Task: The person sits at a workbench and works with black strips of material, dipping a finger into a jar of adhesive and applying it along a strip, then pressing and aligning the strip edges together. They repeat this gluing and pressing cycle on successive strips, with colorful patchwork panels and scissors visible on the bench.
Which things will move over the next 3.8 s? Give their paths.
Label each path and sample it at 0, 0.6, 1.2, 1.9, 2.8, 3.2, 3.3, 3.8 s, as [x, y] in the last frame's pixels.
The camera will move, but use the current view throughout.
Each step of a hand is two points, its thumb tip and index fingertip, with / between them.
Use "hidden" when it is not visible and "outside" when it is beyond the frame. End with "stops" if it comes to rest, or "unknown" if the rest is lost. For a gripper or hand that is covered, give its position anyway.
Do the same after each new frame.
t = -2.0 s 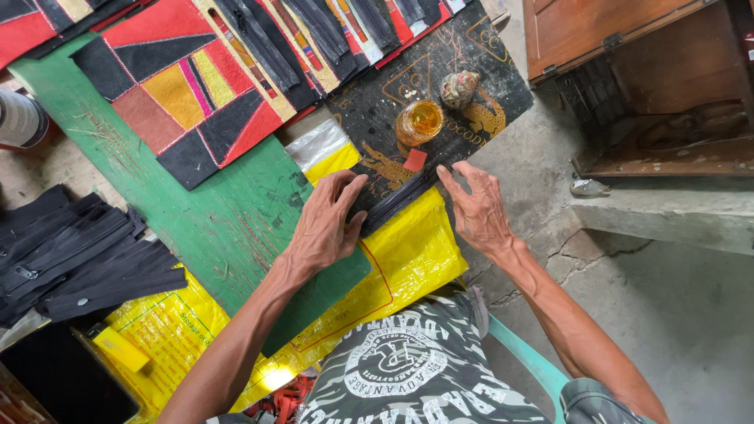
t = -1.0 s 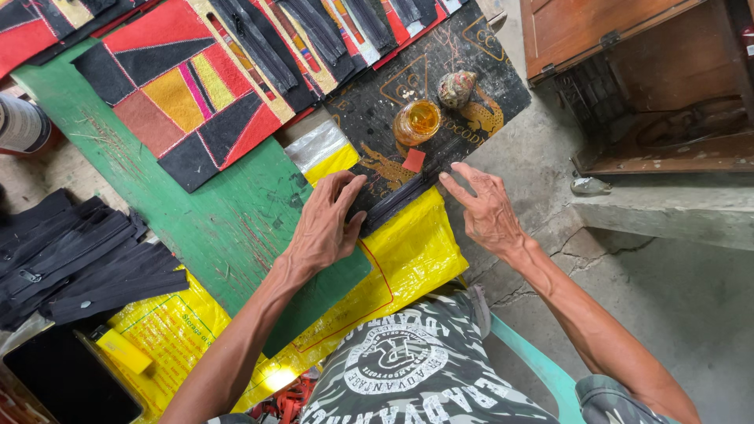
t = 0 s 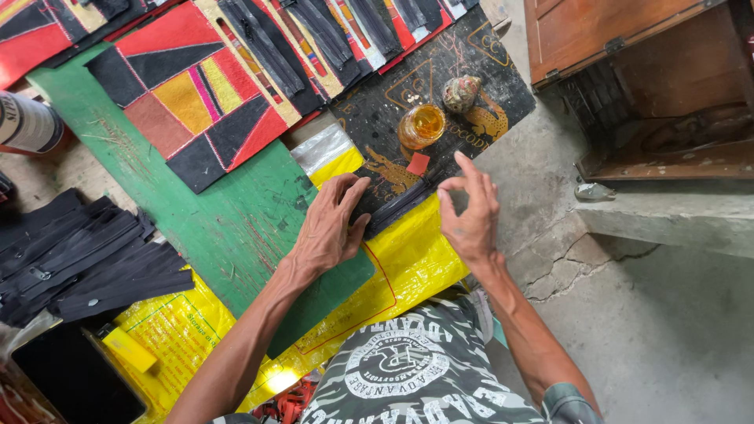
black zipper strip: [398, 205] [402, 197] [409, 191] [412, 66] outside outside stops
left hand: [365, 220]/[366, 180] [366, 213]/[368, 173] [368, 212]/[369, 170] [361, 123]/[308, 74] outside outside outside [154, 161]/[143, 141]
right hand: [448, 192]/[463, 155] [427, 180]/[446, 131] [439, 177]/[465, 130] [433, 13]/outside outside outside outside outside

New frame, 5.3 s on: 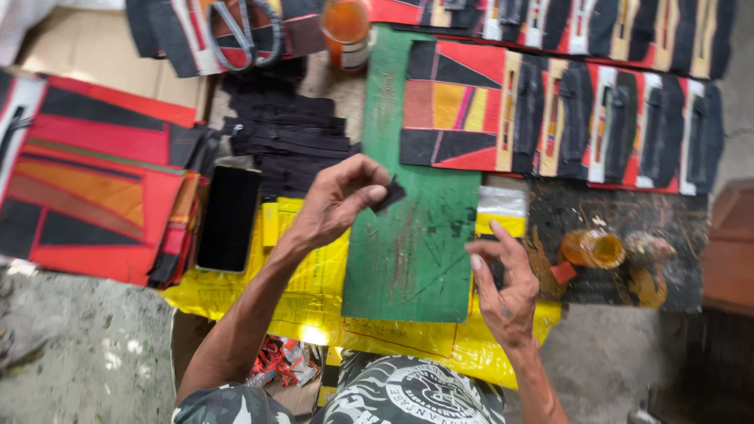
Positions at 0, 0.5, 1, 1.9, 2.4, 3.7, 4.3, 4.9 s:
black zipper strip: [386, 193] [496, 277] [529, 297] [542, 303] [522, 297] stops
left hand: [382, 192]/[385, 184] [491, 287]/[482, 292] [538, 298]/[522, 302] [542, 299]/[520, 303] [488, 294]/[482, 285] [483, 298]/[468, 294] [480, 298]/[458, 289] [492, 285]/[499, 256]
right hand: [474, 260]/[495, 222] [515, 275]/[559, 249] [575, 336]/[610, 330] [564, 325]/[600, 309] [570, 321]/[600, 307] [520, 303]/[579, 306] [493, 298]/[568, 297] [538, 304]/[615, 298]

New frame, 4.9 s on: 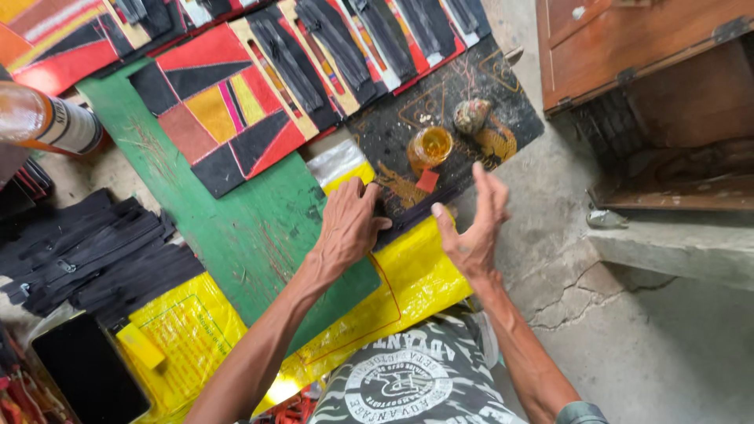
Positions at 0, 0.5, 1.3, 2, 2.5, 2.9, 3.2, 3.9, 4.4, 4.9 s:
right hand: [429, 213]/[476, 164] [422, 185]/[436, 129] [436, 182]/[439, 158] [529, 184]/[522, 174] [463, 224]/[459, 199] [458, 226]/[451, 202] [445, 238]/[435, 213] [419, 261]/[401, 238] [411, 269]/[392, 240] [423, 279]/[392, 249]

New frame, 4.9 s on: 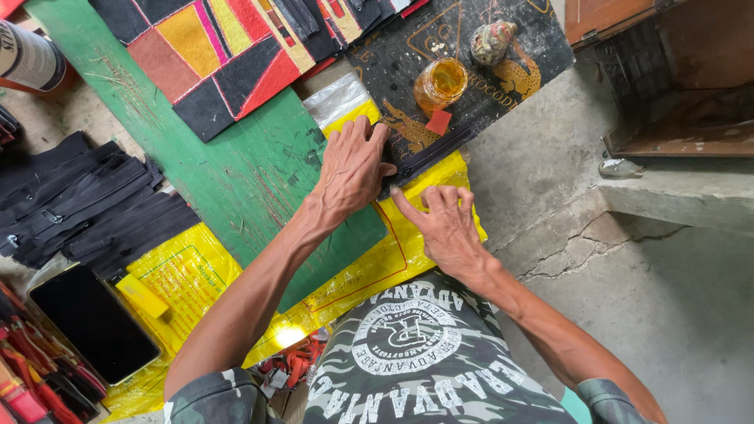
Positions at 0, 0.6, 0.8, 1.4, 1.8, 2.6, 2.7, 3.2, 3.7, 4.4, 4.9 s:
right hand: [429, 227]/[397, 195] [427, 220]/[402, 195] [425, 221]/[389, 185] [482, 108]/[457, 94] [490, 97]/[469, 110] [492, 168]/[467, 135] [493, 170]/[470, 138] [492, 174]/[470, 136] [488, 182]/[468, 143] [480, 188]/[457, 147] [492, 178]/[472, 146]

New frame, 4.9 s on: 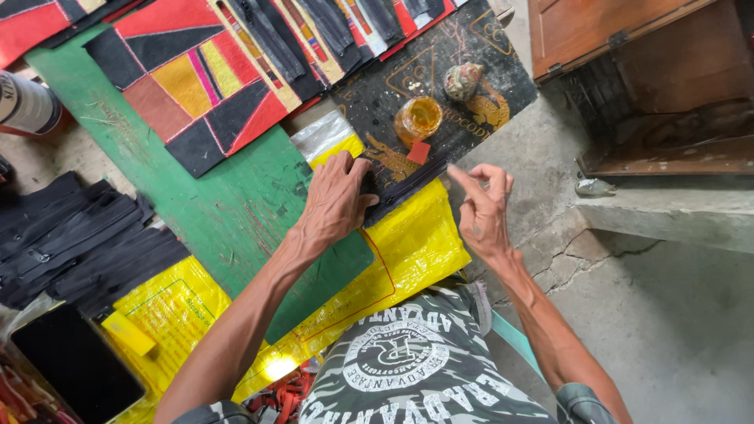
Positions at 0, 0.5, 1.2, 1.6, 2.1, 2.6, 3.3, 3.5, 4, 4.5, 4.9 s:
black zipper strip: [405, 188] [393, 194] [387, 202] [397, 202] [387, 190] [400, 188] [405, 187] stops
left hand: [375, 200]/[368, 170] [370, 200]/[367, 168] [367, 216]/[367, 208] [383, 220]/[381, 208] [343, 177]/[339, 153] [377, 214]/[374, 190] [382, 213]/[381, 194] [376, 212]/[392, 186] [369, 221]/[408, 195] stops
right hand: [471, 203]/[450, 174] [387, 206]/[387, 170] [408, 193]/[399, 159] [402, 208]/[376, 170] [418, 175]/[454, 122] [431, 173]/[456, 132] [442, 168]/[467, 126] [442, 168]/[467, 127] [442, 168]/[466, 126] [440, 168]/[463, 125] [438, 164]/[481, 132]

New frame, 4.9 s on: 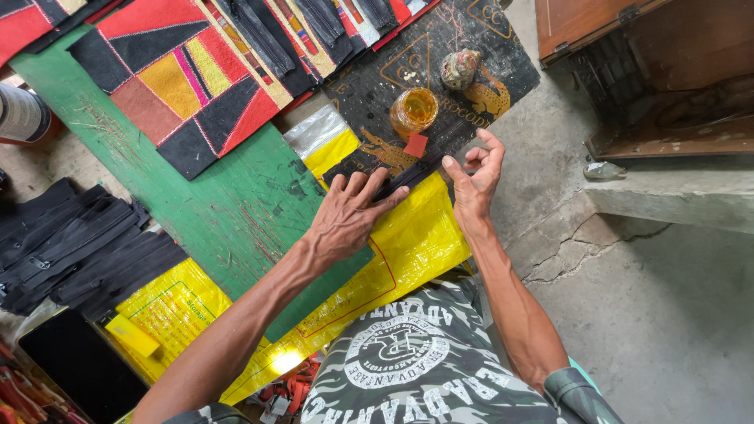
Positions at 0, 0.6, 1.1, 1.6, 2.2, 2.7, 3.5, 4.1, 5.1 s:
left hand: [367, 216]/[405, 190] [366, 216]/[406, 188] [367, 217]/[406, 190] [369, 216]/[406, 188] [367, 217]/[405, 188] [368, 215]/[405, 186] [366, 214]/[406, 186] [365, 214]/[405, 187] [369, 202]/[375, 156]
right hand: [438, 154]/[481, 120] [419, 180]/[465, 140] [422, 167]/[465, 129] [415, 134]/[425, 55] [410, 145]/[421, 124] [430, 143]/[430, 118] [479, 166]/[465, 151] [453, 183]/[442, 159] [431, 209]/[418, 179]

